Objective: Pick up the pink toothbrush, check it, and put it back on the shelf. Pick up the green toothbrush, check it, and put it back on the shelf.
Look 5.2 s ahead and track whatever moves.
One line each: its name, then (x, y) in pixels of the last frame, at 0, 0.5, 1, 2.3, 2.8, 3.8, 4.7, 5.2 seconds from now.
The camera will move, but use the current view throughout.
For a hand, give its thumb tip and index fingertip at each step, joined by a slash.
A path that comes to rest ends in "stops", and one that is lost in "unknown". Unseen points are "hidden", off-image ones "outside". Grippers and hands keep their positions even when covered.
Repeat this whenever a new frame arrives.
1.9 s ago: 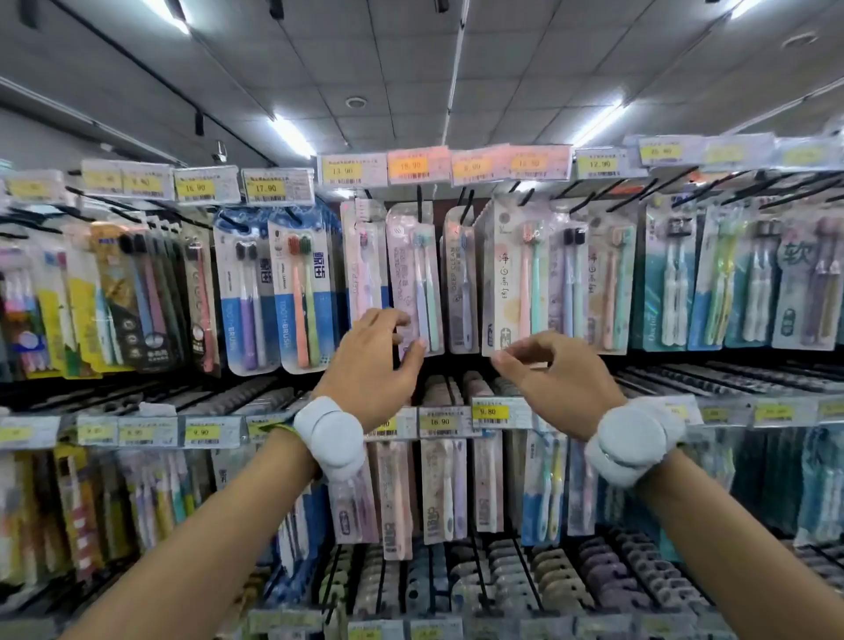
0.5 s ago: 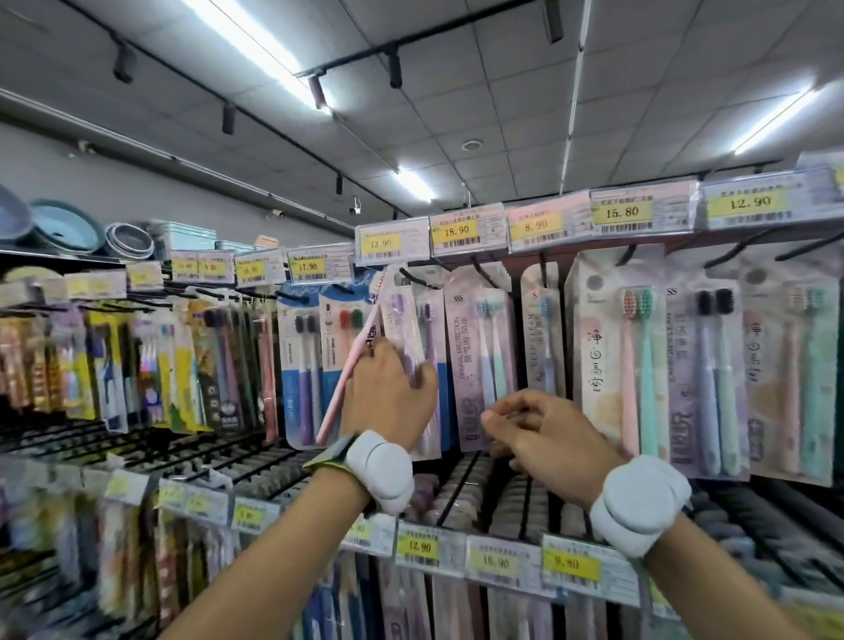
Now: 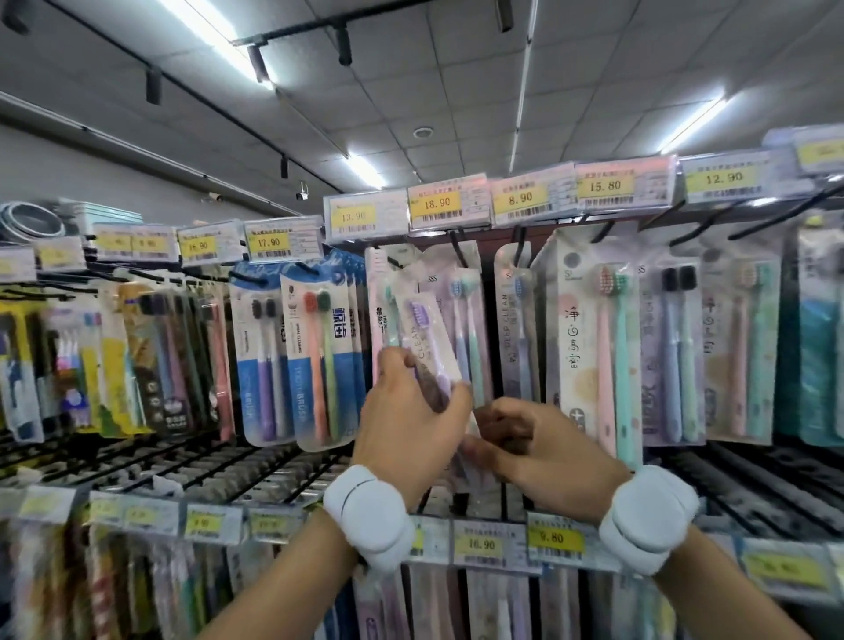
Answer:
pink single-toothbrush pack: (434, 363) (509, 350) (520, 342) stops
green and pink toothbrush twin pack: (600, 350) (600, 350) (600, 350) (600, 350) (570, 326) (640, 340) (835, 357) (838, 342)
left hand: (465, 376)/(426, 365) (504, 328)/(485, 316) (503, 323)/(498, 307) (591, 313)/(570, 302) (526, 306)/(524, 286) (610, 302)/(591, 288) (733, 308)/(707, 247) (727, 276)/(719, 215)
right hand: (460, 440)/(466, 437) (514, 395)/(530, 417) (523, 386)/(521, 388) (640, 368)/(651, 354) (570, 399)/(568, 390) (632, 375)/(635, 382) (833, 405)/outside outside

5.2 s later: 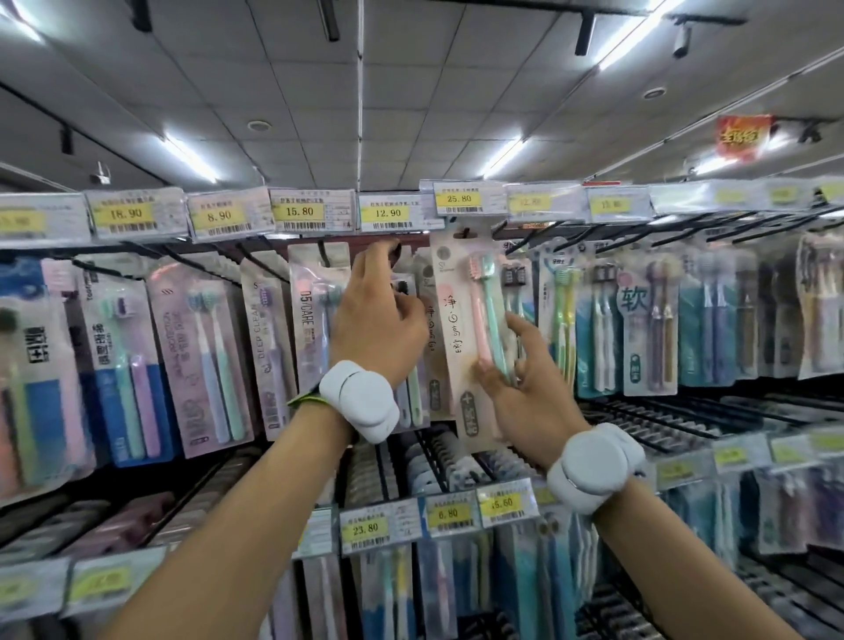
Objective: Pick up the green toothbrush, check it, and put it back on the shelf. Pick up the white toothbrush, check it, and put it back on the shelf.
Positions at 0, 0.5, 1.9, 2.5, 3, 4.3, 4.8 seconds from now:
teal twin pack of white toothbrushes: (518, 301) (518, 301) (518, 301) (500, 327) (529, 332) (518, 350) (609, 363)
left hand: (404, 292)/(397, 242) (420, 294)/(400, 248) (516, 342)/(486, 328) (461, 348)/(455, 341) (508, 357)/(502, 353) (504, 312)/(495, 321) (599, 324)/(590, 335)
right hand: (482, 361)/(500, 314) (462, 365)/(482, 317) (546, 364)/(544, 343) (533, 378)/(534, 368) (540, 365)/(542, 358) (538, 388)/(528, 357) (619, 384)/(615, 367)

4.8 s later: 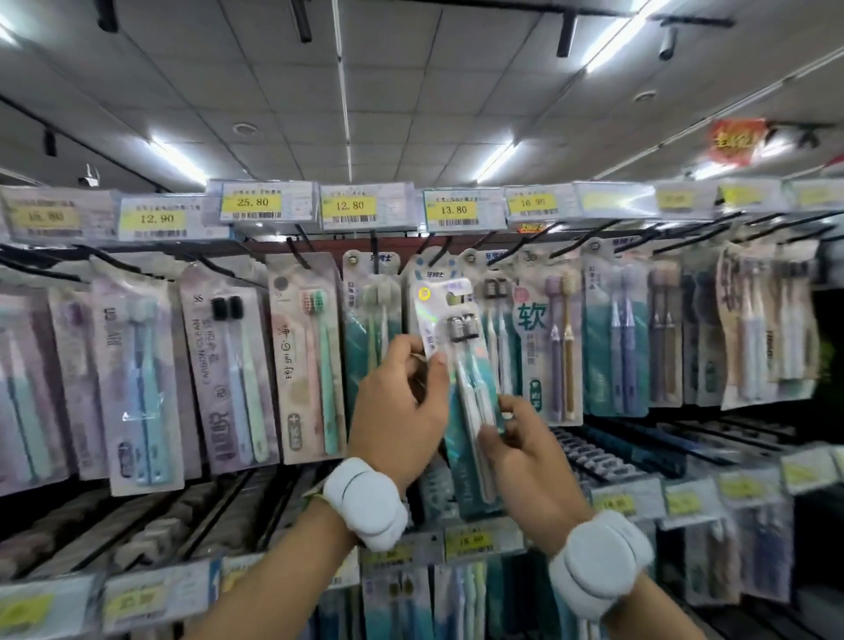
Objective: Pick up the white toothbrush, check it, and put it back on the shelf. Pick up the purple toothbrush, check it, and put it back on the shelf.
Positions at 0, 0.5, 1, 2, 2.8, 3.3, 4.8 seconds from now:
teal twin pack of white toothbrushes: (460, 393) (518, 340) (509, 336) (501, 333) stops
purple and gold toothbrush twin pack: (550, 340) (550, 340) (550, 340) (550, 340) (559, 333) (570, 337) (596, 353)
left hand: (445, 349)/(437, 361) (500, 312)/(491, 317) (497, 300)/(482, 297) (493, 324)/(465, 303) (545, 340)/(537, 332) (536, 329)/(523, 318) (588, 358)/(561, 377)
right hand: (481, 417)/(485, 395) (551, 357)/(548, 330) (535, 354)/(533, 333) (519, 369)/(540, 383) (563, 369)/(575, 374) (574, 363)/(598, 383) (594, 392)/(576, 380)

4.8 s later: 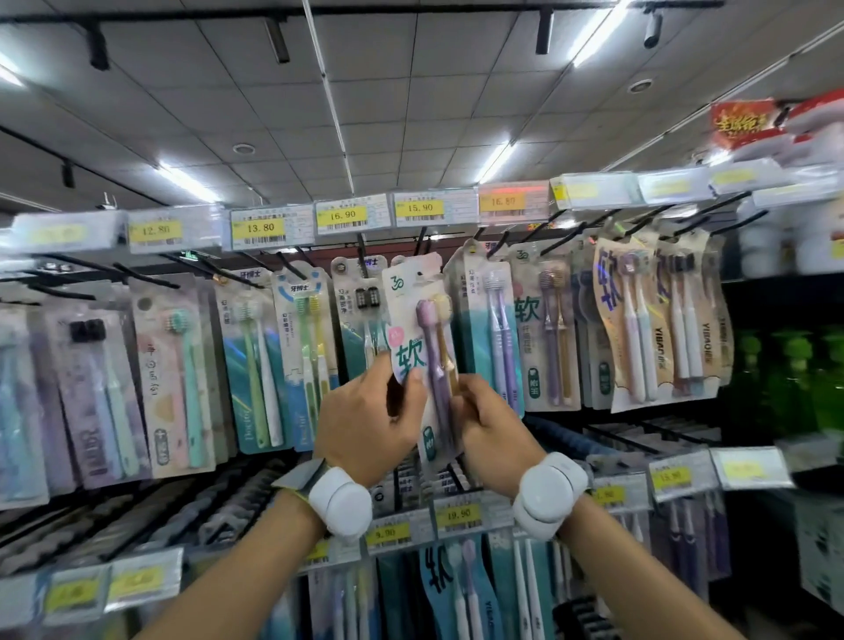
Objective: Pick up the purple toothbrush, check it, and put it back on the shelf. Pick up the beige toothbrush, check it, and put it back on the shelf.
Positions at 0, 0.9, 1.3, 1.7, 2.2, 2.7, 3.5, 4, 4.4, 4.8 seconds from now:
purple and gold toothbrush twin pack: (427, 362) (562, 336) (568, 324) (570, 323) (570, 328) (583, 307) stops
beige toothbrush twin pack: (630, 323) (630, 323) (630, 323) (630, 323) (630, 323) (629, 321) (657, 311) (697, 335) (747, 342) (751, 324)
left hand: (415, 367)/(401, 386) (549, 318)/(523, 331) (556, 304)/(531, 305) (553, 302)/(531, 293) (548, 308)/(529, 319) (546, 314)/(518, 307) (634, 288)/(621, 278) (677, 314)/(664, 301) (681, 283)/(647, 253) (696, 258)/(667, 209)
right hand: (455, 400)/(440, 388) (587, 357)/(579, 371) (594, 349)/(587, 359) (592, 343)/(587, 357) (606, 344)/(610, 344) (611, 332)/(667, 304) (652, 327)/(673, 288) (687, 356)/(713, 323) (744, 348)/(772, 327) (749, 320)/(781, 310)

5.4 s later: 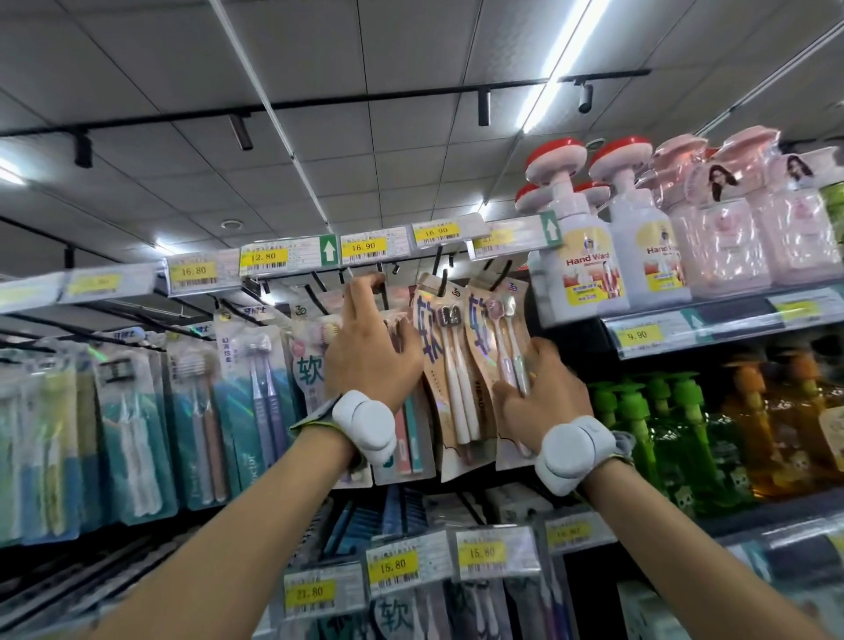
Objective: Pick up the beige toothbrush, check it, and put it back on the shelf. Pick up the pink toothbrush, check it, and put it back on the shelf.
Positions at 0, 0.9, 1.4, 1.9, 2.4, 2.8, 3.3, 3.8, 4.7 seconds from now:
beige toothbrush twin pack: (510, 369) (508, 376) (524, 438) stops
pink and grey toothbrush twin pack: (415, 620) (415, 620) (415, 620) (415, 620) outside outside outside outside outside
left hand: (407, 317)/(381, 283) (429, 379)/(419, 350) (437, 582)/(439, 592) outside outside outside outside outside outside
right hand: (498, 384)/(523, 347) (501, 410)/(528, 378) (461, 548)/(464, 567) outside outside outside outside outside outside

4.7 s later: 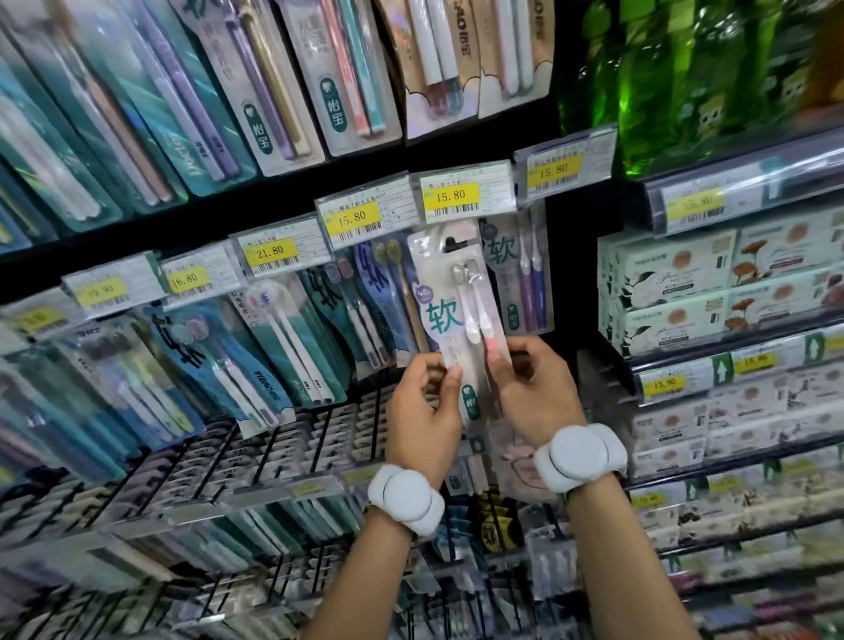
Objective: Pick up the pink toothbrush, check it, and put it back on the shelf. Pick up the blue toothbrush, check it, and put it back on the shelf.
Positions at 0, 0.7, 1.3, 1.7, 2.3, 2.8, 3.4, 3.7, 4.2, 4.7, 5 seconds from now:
pink and grey toothbrush twin pack: (460, 321) (525, 289) (535, 285) (524, 278) stops
blue wavy toothbrush twin pack: (218, 369) (218, 369) (218, 369) (218, 369) (218, 369) (218, 369) (196, 363) (199, 367) (285, 378) (368, 359) (364, 346)
left hand: (456, 364)/(451, 369) (498, 278)/(471, 244) (520, 267)/(493, 224) (510, 284)/(504, 273) (396, 342)/(400, 343) (260, 366)/(207, 373) (234, 364)/(162, 353) (243, 374)/(163, 354) (318, 397)/(249, 377) (351, 340)/(319, 324) (342, 310)/(310, 281)
right hand: (491, 347)/(492, 345) (567, 305)/(560, 287) (562, 296)/(560, 285) (549, 275)/(546, 285) (518, 343)/(525, 331) (355, 389)/(354, 387) (302, 412)/(309, 408) (300, 417)/(302, 411) (315, 449)/(314, 449) (383, 396)/(393, 374) (385, 377)/(400, 336)

